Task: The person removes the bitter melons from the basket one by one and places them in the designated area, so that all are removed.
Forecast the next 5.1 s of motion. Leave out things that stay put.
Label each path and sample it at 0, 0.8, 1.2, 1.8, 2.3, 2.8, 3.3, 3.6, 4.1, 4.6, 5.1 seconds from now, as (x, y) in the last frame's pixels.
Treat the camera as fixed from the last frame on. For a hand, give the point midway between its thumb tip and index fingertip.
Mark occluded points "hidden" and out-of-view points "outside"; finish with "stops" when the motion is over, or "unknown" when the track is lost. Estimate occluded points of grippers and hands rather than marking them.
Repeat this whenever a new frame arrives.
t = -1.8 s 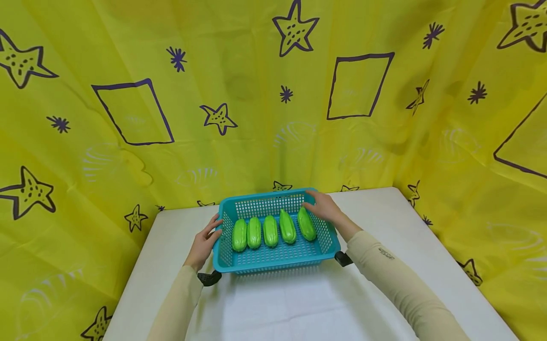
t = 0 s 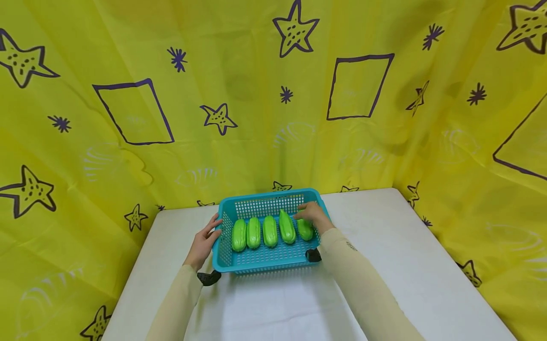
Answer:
green bitter melon: (305, 226) (302, 225) (301, 225) (302, 225) (301, 225) (299, 217) (294, 203) (296, 197) (306, 194) (328, 200) (341, 205)
right hand: (300, 214) (299, 220) (299, 221) (299, 221) (296, 221) (295, 212) (291, 197) (293, 190) (304, 190) (326, 195) (340, 200)

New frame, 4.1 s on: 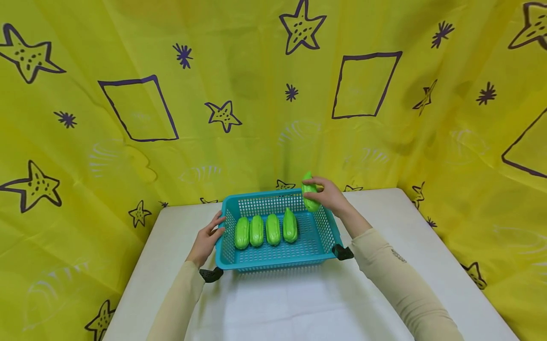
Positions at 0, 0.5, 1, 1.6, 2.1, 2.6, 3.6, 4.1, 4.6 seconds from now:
green bitter melon: (310, 193) (332, 199) (345, 204) (349, 210) (350, 212) (350, 217) stops
right hand: (308, 189) (330, 194) (344, 199) (349, 206) (349, 208) (348, 213) (349, 215) (350, 214) (354, 209)

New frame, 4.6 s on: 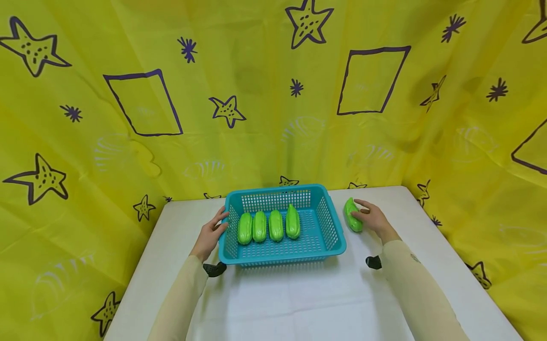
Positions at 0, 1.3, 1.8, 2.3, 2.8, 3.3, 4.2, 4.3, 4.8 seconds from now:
right hand: (358, 206) (341, 187) (323, 187) (312, 190) (310, 190) (307, 192) (296, 210) (294, 211) (293, 217)

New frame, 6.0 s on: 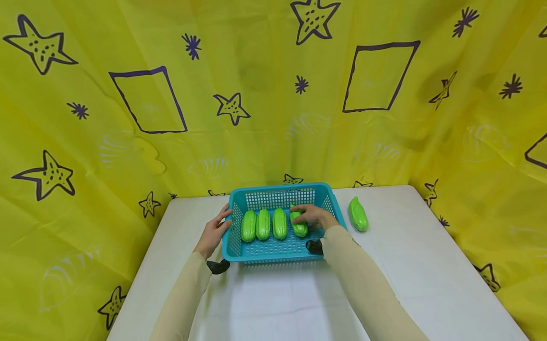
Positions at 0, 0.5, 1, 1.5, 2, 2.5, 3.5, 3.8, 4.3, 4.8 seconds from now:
green bitter melon: (298, 222) (299, 222) (301, 219) (299, 211) (306, 205) (317, 200) (352, 198) (364, 198) (378, 204) (380, 209)
right hand: (295, 217) (296, 217) (298, 214) (298, 206) (304, 199) (318, 192) (355, 191) (366, 191) (380, 197) (379, 203)

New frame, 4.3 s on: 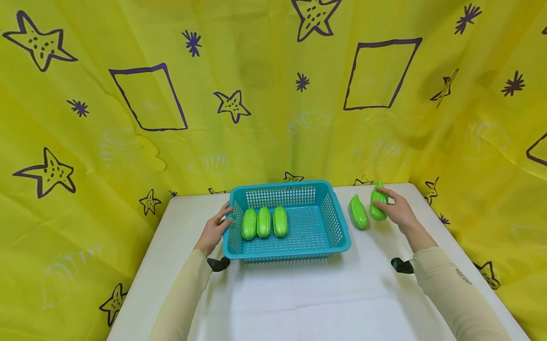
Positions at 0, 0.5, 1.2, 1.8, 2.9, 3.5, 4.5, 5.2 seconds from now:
green bitter melon: (379, 202) (380, 207) (375, 213) stops
right hand: (380, 195) (379, 201) (375, 207) (373, 206) (376, 197) (366, 181) (333, 186) (320, 188)

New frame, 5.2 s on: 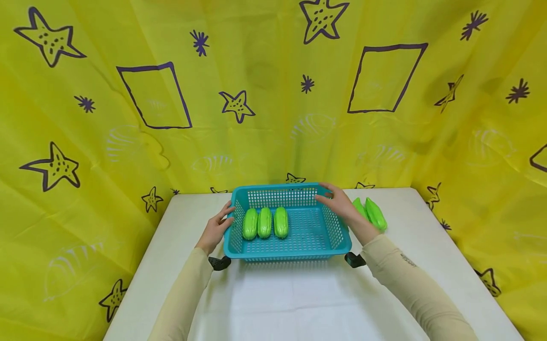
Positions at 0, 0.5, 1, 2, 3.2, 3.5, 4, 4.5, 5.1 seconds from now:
right hand: (322, 190) (308, 188) (295, 189) (288, 202) (280, 215) (279, 217) (281, 218) (282, 219) (285, 216)

